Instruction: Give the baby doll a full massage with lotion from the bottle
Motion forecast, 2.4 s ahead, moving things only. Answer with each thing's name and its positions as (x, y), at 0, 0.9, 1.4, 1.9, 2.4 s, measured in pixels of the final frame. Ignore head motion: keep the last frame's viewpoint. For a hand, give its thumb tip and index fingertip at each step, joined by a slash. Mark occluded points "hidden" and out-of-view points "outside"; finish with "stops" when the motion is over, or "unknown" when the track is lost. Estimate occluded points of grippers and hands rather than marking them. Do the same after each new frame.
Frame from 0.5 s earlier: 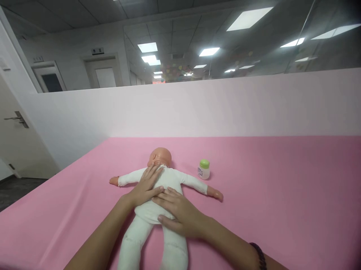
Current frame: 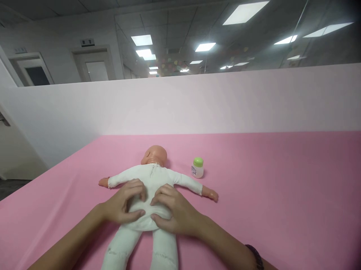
left hand: (144, 211)/(145, 202) (142, 215)/(146, 216) (147, 205)/(147, 206) (146, 211)/(148, 208) (144, 196)/(145, 201)
right hand: (155, 219)/(152, 208) (156, 214)/(156, 215) (156, 205)/(153, 204) (154, 205)/(152, 208) (154, 199)/(151, 196)

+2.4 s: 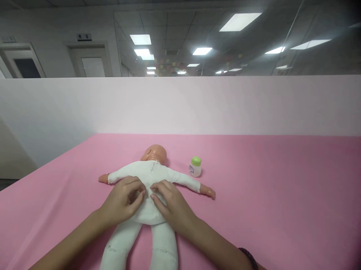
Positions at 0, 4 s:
left hand: (143, 194)/(145, 199) (148, 168)/(151, 170)
right hand: (154, 197)/(150, 194) (156, 171)/(158, 175)

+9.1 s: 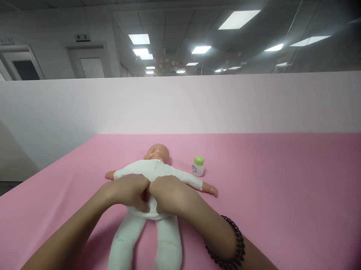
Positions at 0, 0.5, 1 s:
left hand: (145, 207)/(142, 204) (144, 207)/(142, 203) (149, 186)/(132, 190)

